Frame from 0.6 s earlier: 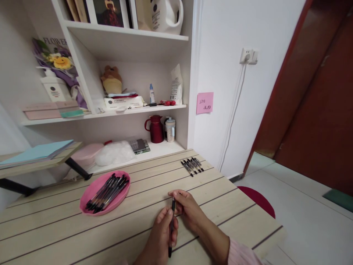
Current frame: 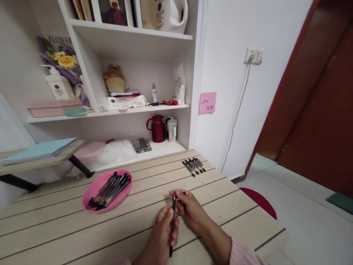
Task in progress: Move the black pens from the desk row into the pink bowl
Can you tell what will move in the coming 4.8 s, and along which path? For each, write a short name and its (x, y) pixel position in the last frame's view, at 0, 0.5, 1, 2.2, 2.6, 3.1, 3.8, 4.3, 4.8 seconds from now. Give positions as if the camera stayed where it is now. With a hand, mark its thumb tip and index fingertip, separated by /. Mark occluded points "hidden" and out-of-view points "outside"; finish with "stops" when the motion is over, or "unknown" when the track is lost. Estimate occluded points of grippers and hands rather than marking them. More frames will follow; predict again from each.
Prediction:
black pen: (173, 224) (173, 225) (173, 225) (216, 183) (216, 183) (219, 185) stops
clear and black pen cap: hidden (184, 195) (188, 192) hidden hidden (228, 179) hidden hidden hidden
left hand: (174, 209)/(176, 215) (175, 209)/(175, 215) (176, 210)/(175, 216) (169, 207)/(173, 204) stops
right hand: (176, 192)/(174, 197) (175, 195)/(175, 199) (180, 189)/(177, 191) (220, 187)/(219, 186) (220, 186)/(220, 185) (225, 181)/(222, 182) (225, 180)/(224, 183) (220, 177)/(221, 178) (219, 171)/(217, 173)

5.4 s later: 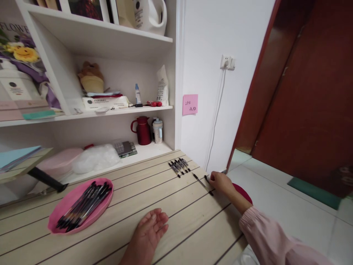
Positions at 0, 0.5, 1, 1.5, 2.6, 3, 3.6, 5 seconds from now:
right hand: (212, 181)/(212, 182) (207, 177)/(207, 178) (212, 185)/(212, 186) (213, 186)/(212, 187) (211, 185)/(211, 184) (209, 188)/(213, 191) (212, 188)/(215, 191) (191, 227)/(196, 235)

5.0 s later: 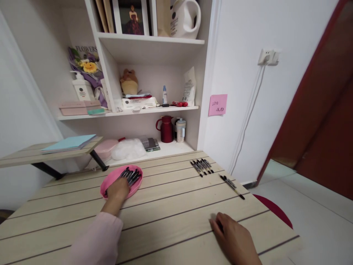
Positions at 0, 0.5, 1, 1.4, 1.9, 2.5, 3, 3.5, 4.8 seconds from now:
black pen: hidden (187, 216) (182, 215) (180, 219) (179, 219) stops
clear and black pen cap: hidden (192, 198) (190, 191) (196, 189) (192, 193) (192, 193) (192, 192) (204, 186) (201, 195)
right hand: (214, 221)/(219, 229) (193, 195)/(192, 200) (187, 186)/(186, 198) (192, 184)/(191, 188) (183, 192)/(185, 197) (183, 192)/(184, 197) (184, 194)/(182, 195) (195, 185)/(192, 183) (198, 197)/(193, 198)

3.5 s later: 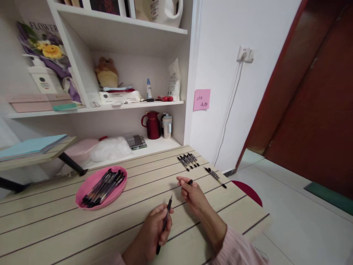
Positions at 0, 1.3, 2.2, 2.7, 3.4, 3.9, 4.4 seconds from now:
clear and black pen cap: (190, 183) (187, 191) (196, 176) (207, 174) stops
right hand: (181, 182)/(179, 180) (185, 194)/(180, 195) (202, 181)/(202, 182) (211, 180)/(213, 180) (215, 180)/(216, 182) (219, 189)/(219, 191) (223, 190)/(221, 193)

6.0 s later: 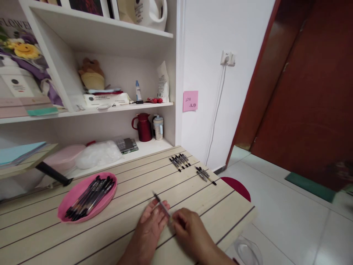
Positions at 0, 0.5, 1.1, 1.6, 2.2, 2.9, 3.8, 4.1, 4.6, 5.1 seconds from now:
black pen: (164, 211) (203, 180) stops
clear and black pen cap: hidden hidden hidden hidden hidden (156, 189) (163, 181) (187, 174) (197, 182) (198, 178)
left hand: (157, 210)/(158, 201) (162, 212)/(164, 207) (164, 213)/(165, 209) (153, 206)/(153, 201) (93, 200)/(89, 201) (162, 200)/(160, 205) (158, 199)/(161, 195) (160, 200)/(162, 196) stops
right hand: (178, 221)/(177, 225) (211, 187)/(211, 192) (209, 184)/(210, 188) (204, 207)/(206, 214) (196, 220)/(198, 226) (153, 179)/(154, 182) (163, 173)/(161, 176) (187, 179)/(184, 176) (200, 186)/(201, 183) (203, 183)/(204, 183)

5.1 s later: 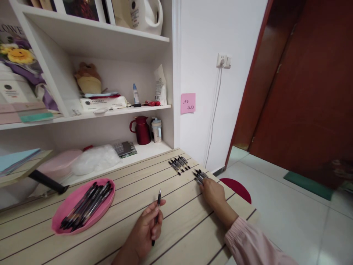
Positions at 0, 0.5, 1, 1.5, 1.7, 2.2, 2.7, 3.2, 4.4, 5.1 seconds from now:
black pen: (156, 217) (157, 218) (159, 221) (158, 221) (158, 219) (158, 220) (158, 221) (158, 222) (159, 215) (201, 187)
left hand: (161, 209)/(163, 202) (161, 209)/(164, 204) (164, 210)/(166, 209) (163, 208)/(165, 211) (163, 208)/(164, 211) (163, 209)/(163, 213) (163, 210)/(166, 211) (164, 211)/(167, 211) (160, 207)/(160, 204) (159, 209)/(162, 202)
right hand: (203, 186)/(204, 187) (201, 185)/(203, 185) (162, 191)/(165, 196) (162, 193)/(162, 199) (165, 189)/(162, 195) (164, 193)/(162, 197) (173, 189)/(174, 190) (209, 190)/(208, 193) (182, 212)/(184, 219) (210, 195)/(210, 200)

